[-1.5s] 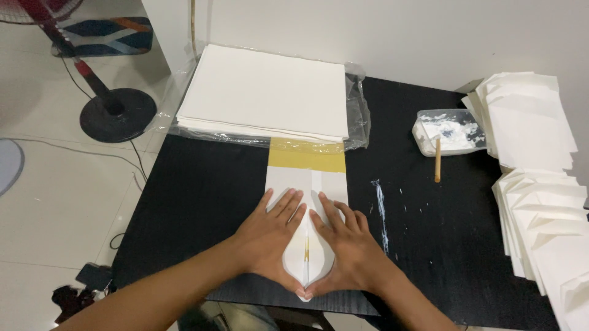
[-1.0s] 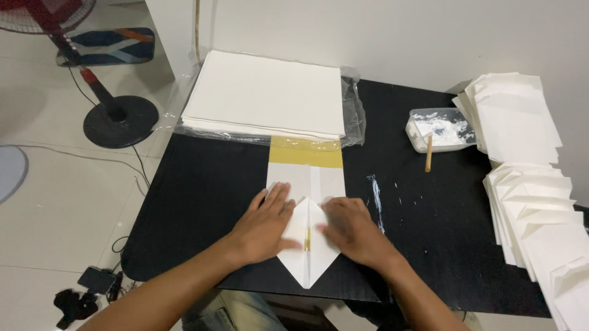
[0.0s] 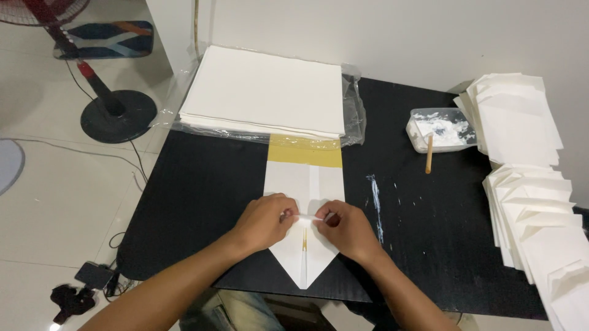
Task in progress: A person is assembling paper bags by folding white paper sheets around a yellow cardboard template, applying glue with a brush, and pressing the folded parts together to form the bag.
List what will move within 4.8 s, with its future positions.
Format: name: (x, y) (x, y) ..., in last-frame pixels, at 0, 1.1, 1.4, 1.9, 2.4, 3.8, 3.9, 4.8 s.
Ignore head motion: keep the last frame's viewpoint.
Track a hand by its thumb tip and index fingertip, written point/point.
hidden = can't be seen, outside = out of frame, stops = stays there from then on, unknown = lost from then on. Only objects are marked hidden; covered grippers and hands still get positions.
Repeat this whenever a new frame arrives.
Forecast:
white paper bag folded around yellow template: (304, 211) (301, 213) (299, 219) (300, 218) (300, 214) (298, 236) stops
long wooden glue brush: (430, 150) (430, 150) (430, 150) (430, 150) (430, 150) (543, 118) (550, 115) (558, 116)
left hand: (290, 217)/(295, 219) (290, 274)/(298, 241) (287, 306)/(294, 258) (292, 282)/(300, 255) (299, 253)/(300, 235) (294, 292)/(293, 270) (290, 292)/(298, 270) (297, 294)/(301, 276)
right hand: (319, 227)/(319, 221) (308, 264)/(301, 244) (303, 303)/(299, 259) (312, 291)/(304, 275) (306, 258)/(317, 253) (514, 119)/(502, 131) (522, 116)/(507, 130) (536, 111)/(513, 130)

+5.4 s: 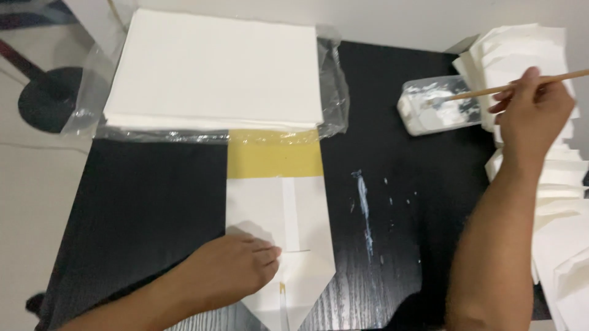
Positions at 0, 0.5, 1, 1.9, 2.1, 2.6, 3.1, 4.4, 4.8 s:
long wooden glue brush: (515, 86) (506, 83) (514, 82) (400, 119) (351, 140) (321, 161) (310, 173) (341, 157) (391, 183)
left hand: (253, 274)/(276, 262) (262, 273)/(281, 262) (270, 271)/(274, 263) (272, 247)/(250, 252) (266, 249)/(262, 249) stops
right hand: (535, 67)/(508, 91) (543, 65)/(518, 81) (559, 66)/(527, 79) (382, 134)/(376, 145) (338, 169)/(336, 174) (308, 192)/(311, 199) (300, 203)/(307, 211) (313, 189)/(313, 185) (350, 212)/(337, 210)

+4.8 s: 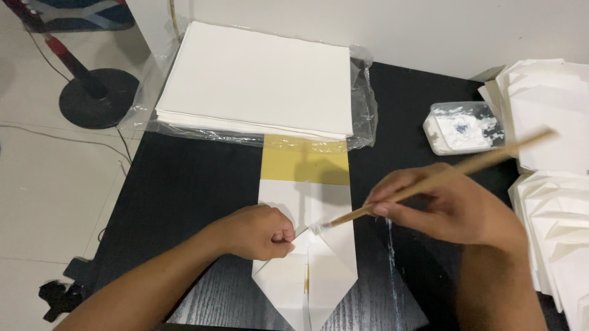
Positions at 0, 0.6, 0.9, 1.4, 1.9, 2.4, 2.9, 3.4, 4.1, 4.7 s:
long wooden glue brush: (433, 181) (423, 267) (447, 280) (413, 282) (457, 299) (417, 294) (455, 300) (413, 290) (423, 294) (446, 297)
left hand: (288, 248)/(282, 249) (285, 252)/(285, 248) (283, 249)/(280, 248) (302, 216)/(290, 244) (300, 217)/(285, 246) (302, 212)/(287, 246) stops
right hand: (381, 215)/(368, 213) (367, 270)/(366, 265) (386, 273)/(387, 272) (354, 276)/(358, 273) (394, 282)/(397, 281) (358, 279)/(362, 279) (405, 281)/(410, 283) (364, 270)/(361, 273) (372, 265)/(366, 273) (390, 261)/(387, 268)

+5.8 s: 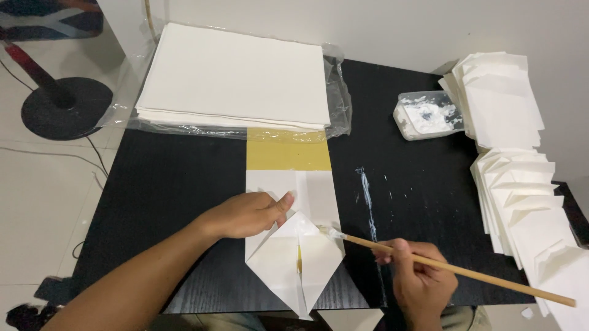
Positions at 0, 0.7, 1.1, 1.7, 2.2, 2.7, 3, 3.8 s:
white paper bag folded around yellow template: (294, 229) (295, 229) (296, 227) (295, 228) (299, 226) (300, 225) (293, 221) (286, 213)
long wooden glue brush: (445, 267) (444, 260) (416, 259) (454, 267) (490, 148) (446, 141) (409, 130) (409, 130)
left hand: (292, 194)/(281, 232) (293, 195)/(281, 232) (292, 192)/(283, 229) (293, 192)/(284, 230) (284, 259)/(286, 231) (284, 252)/(283, 233) (278, 242)/(275, 228) (278, 258)/(290, 236)
right hand: (398, 240)/(392, 251) (401, 238)/(395, 246) (367, 242)/(362, 251) (404, 237)/(398, 247) (465, 134)/(465, 131) (439, 164)/(478, 133) (369, 239)/(369, 215) (309, 255)/(292, 240)

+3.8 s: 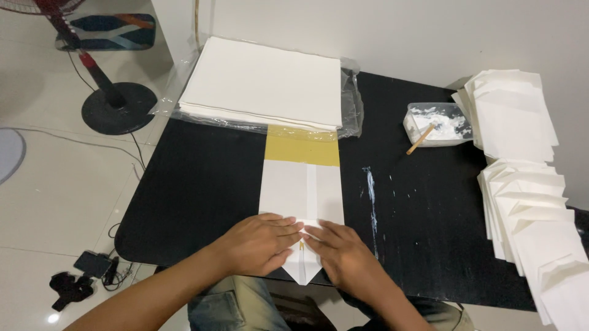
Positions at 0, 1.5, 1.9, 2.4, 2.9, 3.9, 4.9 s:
white paper bag folded around yellow template: (301, 211) (305, 220) (292, 221) (281, 233) (287, 229) (306, 231) (311, 230)
long wooden glue brush: (421, 138) (421, 138) (418, 137) (502, 111) (534, 106) (391, 253) (409, 261)
left hand: (290, 253)/(303, 234) (308, 263)/(311, 244) (293, 281)/(293, 250) (288, 314)/(284, 275) (288, 307)/(277, 298) (306, 300)/(307, 248) (308, 304)/(310, 247)
right hand: (319, 254)/(304, 237) (419, 188)/(434, 176) (416, 143)/(413, 133) (483, 112)/(481, 115) (521, 102)/(514, 106) (372, 256)/(376, 251) (387, 257)/(392, 260)

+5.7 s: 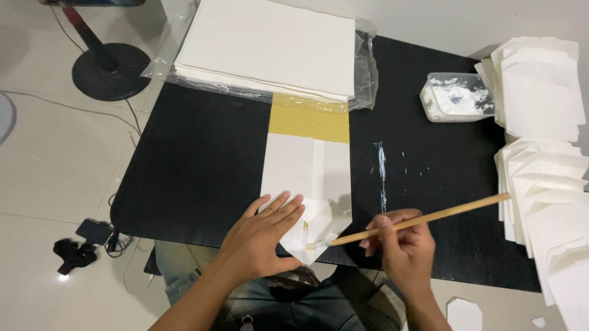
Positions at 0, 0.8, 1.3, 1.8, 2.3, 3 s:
long wooden glue brush: (409, 222) (403, 223) (397, 222) (396, 219) (409, 222) (395, 226)
right hand: (382, 220)/(386, 224) (376, 221)/(378, 226) (371, 220)/(377, 226) (369, 220)/(373, 224) (385, 219)/(388, 226) (368, 227)/(373, 228)

